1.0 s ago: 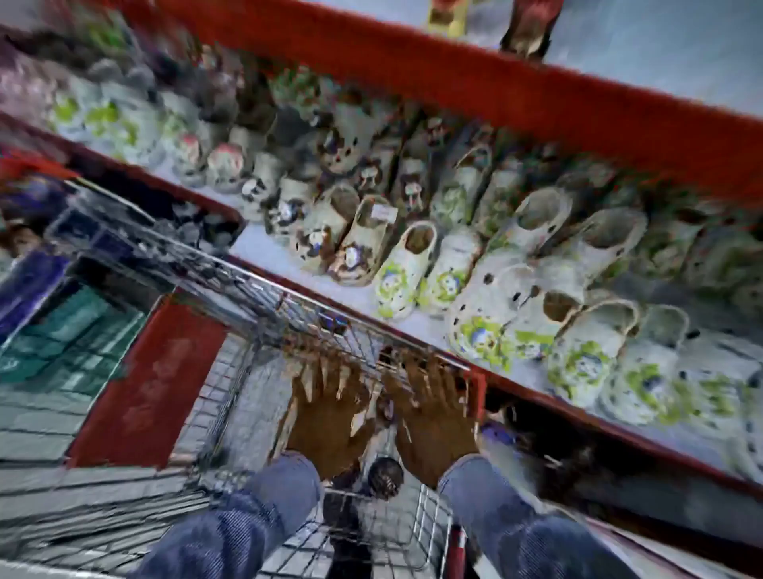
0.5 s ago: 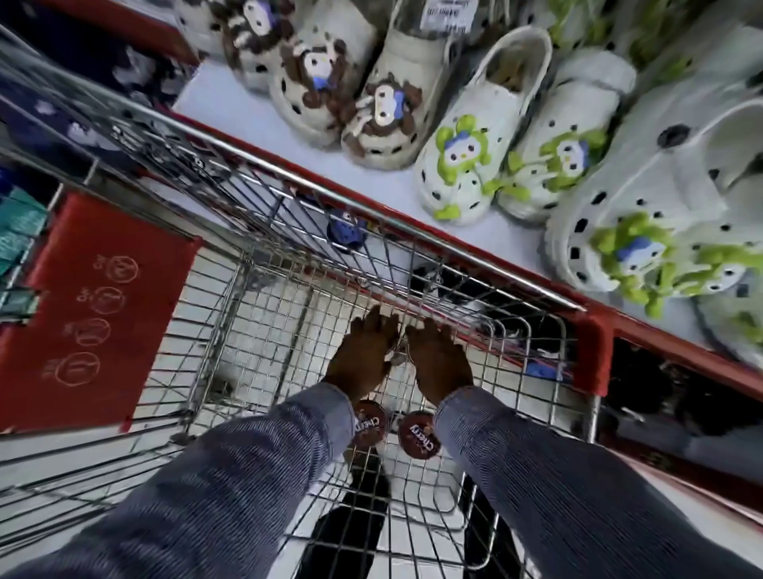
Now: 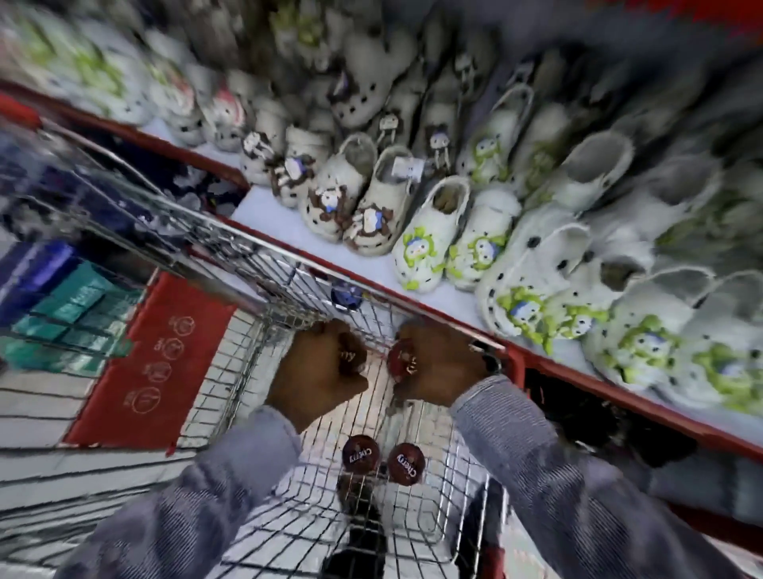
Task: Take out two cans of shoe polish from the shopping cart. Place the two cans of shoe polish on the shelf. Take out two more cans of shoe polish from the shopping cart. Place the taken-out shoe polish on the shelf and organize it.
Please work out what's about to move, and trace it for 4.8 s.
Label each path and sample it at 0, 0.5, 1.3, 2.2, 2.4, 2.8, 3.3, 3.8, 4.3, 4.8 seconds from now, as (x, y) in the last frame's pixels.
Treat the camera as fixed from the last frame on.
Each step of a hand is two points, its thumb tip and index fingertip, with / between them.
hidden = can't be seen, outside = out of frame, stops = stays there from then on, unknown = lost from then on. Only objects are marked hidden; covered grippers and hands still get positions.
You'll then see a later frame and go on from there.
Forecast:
dark red Cherry shoe polish tin: (349, 355) outside outside outside stops
dark red Cherry shoe polish tin: (404, 359) outside outside outside stops
dark red Cherry shoe polish tin: (360, 454) (360, 454) (360, 454) (360, 454) (360, 454) (361, 436) (363, 406) (366, 363) outside outside
dark red Cherry shoe polish tin: (405, 463) (405, 463) (405, 463) (405, 463) (405, 463) (411, 445) (422, 414) (438, 366) outside outside
left hand: (363, 382)/(360, 351) (740, 109)/outside outside (543, 310)/(553, 174) (414, 396)/(390, 321) (373, 458)/(367, 425) (358, 463)/(357, 447) (375, 411)/(366, 351) outside outside
right hand: (393, 398)/(398, 357) outside outside (597, 284)/(683, 119) (451, 413)/(459, 323) (394, 471)/(398, 415) (403, 461)/(407, 441) (417, 412)/(435, 357) outside outside

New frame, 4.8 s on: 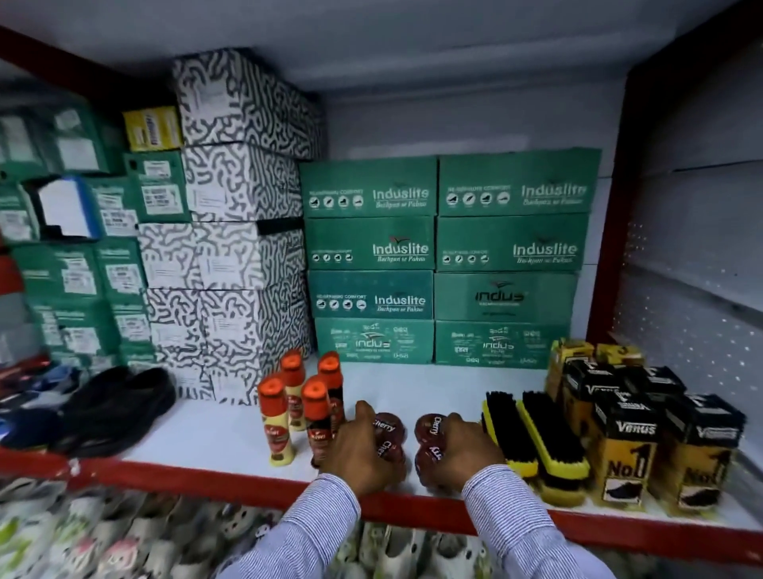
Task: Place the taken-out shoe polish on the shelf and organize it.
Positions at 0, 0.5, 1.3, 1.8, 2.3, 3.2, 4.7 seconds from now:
dark red Cherry shoe polish tin: (389, 457) (389, 464) (389, 464) (389, 464) (390, 462) (391, 459) (405, 467)
dark red Cherry shoe polish tin: (432, 462) (431, 468) (431, 468) (431, 468) (426, 464) (427, 462) (449, 469)
left hand: (407, 460)/(377, 424) (390, 432)/(391, 420) (388, 427)/(407, 425) (383, 426)/(406, 418) (398, 476)/(407, 458) (407, 467)/(403, 461) (548, 452)/(549, 394)
right hand: (417, 460)/(439, 437) (427, 430)/(425, 432) (427, 451)/(419, 437) (428, 448)/(418, 432) (422, 468)/(415, 476) (428, 470)/(414, 467) (608, 437)/(587, 382)

